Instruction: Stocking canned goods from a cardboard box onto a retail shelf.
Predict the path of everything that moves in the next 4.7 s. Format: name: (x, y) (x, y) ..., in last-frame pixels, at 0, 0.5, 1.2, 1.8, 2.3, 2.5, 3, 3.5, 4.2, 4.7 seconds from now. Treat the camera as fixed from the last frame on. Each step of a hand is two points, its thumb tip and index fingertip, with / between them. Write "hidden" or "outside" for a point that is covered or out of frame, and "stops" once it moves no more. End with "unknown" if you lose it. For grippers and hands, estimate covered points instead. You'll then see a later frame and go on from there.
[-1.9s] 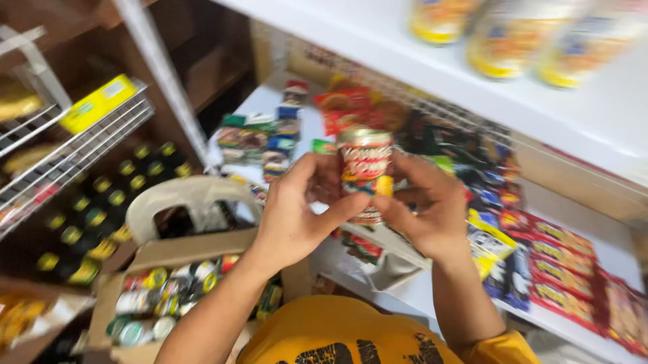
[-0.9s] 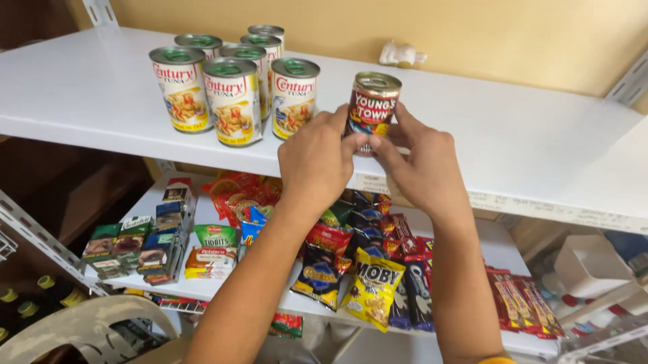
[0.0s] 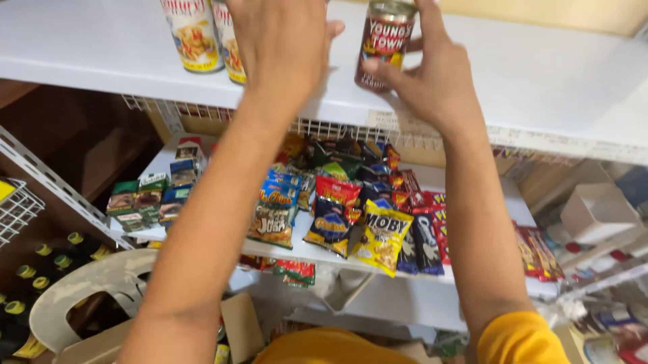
red Young's Town sardine can: (384, 45) (365, 41) outside outside outside outside outside hidden hidden hidden
Century Tuna can: (193, 32) (193, 32) (183, 14) (195, 4) (192, 43) stops
Century Tuna can: (230, 45) (229, 28) (238, 40) (248, 37) (235, 52) stops
Century Tuna can: (313, 49) (324, 51) (319, 42) (310, 33) (301, 26) (304, 25) (307, 27) (290, 51) stops
red and yellow Mega sardines can: hidden hidden hidden hidden hidden hidden hidden (45, 361) (45, 361) outside
left hand: (336, 29)/(313, 6) (327, 33)/(315, 27) (263, 63)/outside (281, 67)/outside (327, 89)/(322, 52) (309, 83)/(301, 45) (293, 70)/(299, 31) (228, 157)/(228, 131) outside outside
right hand: (367, 68)/outside (354, 62)/(380, 22) (312, 73)/outside (300, 69)/outside (308, 60)/(301, 10) (306, 58)/(302, 2) (308, 75)/(342, 4) (267, 105)/(287, 26) outside outside

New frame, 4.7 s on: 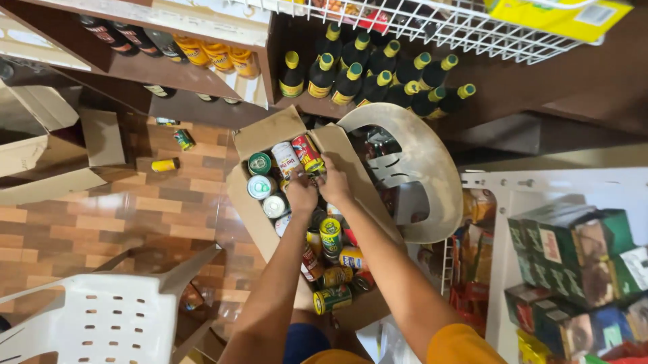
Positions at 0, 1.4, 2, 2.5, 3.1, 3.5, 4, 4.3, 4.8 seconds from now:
red and yellow Mega sardines can: (308, 154) (443, 243) outside hidden hidden hidden hidden hidden hidden
left hand: (309, 182)/(304, 167) (412, 243)/(409, 205) outside outside unknown
right hand: (317, 179)/(321, 153) (406, 226)/(408, 208) outside outside unknown

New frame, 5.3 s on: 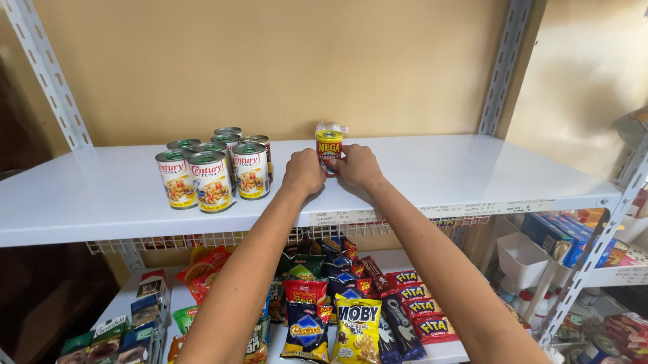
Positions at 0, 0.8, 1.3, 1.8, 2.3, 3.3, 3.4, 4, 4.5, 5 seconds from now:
white Uni-Pak mackerel can: outside outside outside outside outside outside outside outside (200, 311) (330, 204)
left hand: (323, 169)/(314, 168) (320, 154)/(314, 140) (232, 224)/(218, 201) outside outside outside outside outside (205, 338)/(198, 313) (327, 230)/(322, 204)
right hand: (331, 162)/(337, 153) (335, 151)/(353, 131) (259, 219)/(252, 186) outside outside outside outside outside (222, 323)/(217, 303) (343, 218)/(343, 199)

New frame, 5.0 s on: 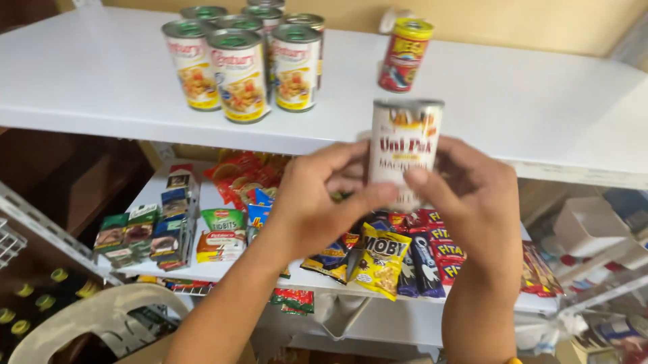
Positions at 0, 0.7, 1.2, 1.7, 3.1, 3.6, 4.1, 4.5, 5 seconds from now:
white Uni-Pak mackerel can: (404, 154) (418, 103) (413, 79) (407, 73) (400, 81) hidden hidden hidden hidden
left hand: (391, 192)/(386, 147) (399, 134)/(391, 103) (400, 108)/(380, 94) (397, 101)/(380, 87) (356, 147)/(351, 117) (169, 342)/(152, 335) outside outside outside
right hand: (413, 173)/(415, 142) (417, 121)/(423, 98) (412, 95)/(417, 81) (407, 90)/(414, 73) (399, 130)/(411, 105) (164, 340)/(153, 337) outside outside outside/(177, 363)

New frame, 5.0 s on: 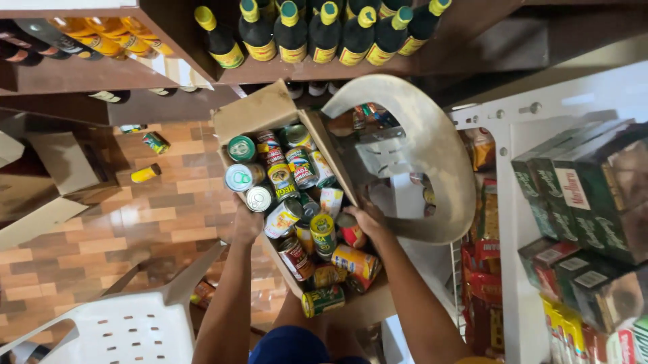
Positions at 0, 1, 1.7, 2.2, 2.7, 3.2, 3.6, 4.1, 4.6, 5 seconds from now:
green Young's Town sardine can: (302, 168) (302, 168) (310, 198) (310, 188) (313, 202) (386, 288) outside outside hidden hidden
open cardboard box of cans: (299, 212) (295, 234) (292, 268) stops
left hand: (260, 202)/(230, 189) (264, 189)/(248, 169) (282, 235)/(287, 213) (299, 202)/(297, 187) (300, 219)/(303, 181) (382, 326)/(383, 282) outside outside unknown
right hand: (344, 208)/(354, 185) (333, 236)/(343, 230) (311, 209)/(326, 185) (301, 196)/(330, 182) (308, 209)/(331, 189) (390, 310)/(422, 254) outside outside unknown

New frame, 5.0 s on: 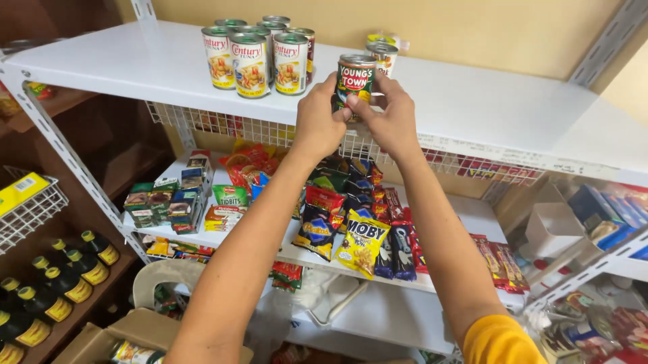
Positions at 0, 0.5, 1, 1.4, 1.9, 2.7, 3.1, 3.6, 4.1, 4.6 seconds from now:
green Young's Town sardine can: (355, 86) (387, 89) (395, 82) (394, 76) (395, 73) (396, 62) hidden hidden hidden hidden
left hand: (347, 112)/(342, 72) (379, 115)/(373, 93) (388, 109)/(372, 100) (386, 100)/(372, 97) (390, 79)/(369, 92) (368, 93)/(365, 77) (180, 200)/(171, 190) outside outside outside
right hand: (351, 101)/(369, 69) (381, 103)/(397, 76) (390, 103)/(405, 96) (390, 95)/(401, 85) (394, 85)/(410, 62) (388, 89)/(411, 62) (202, 181)/(201, 164) (118, 308)/(110, 296) outside/(110, 363) outside

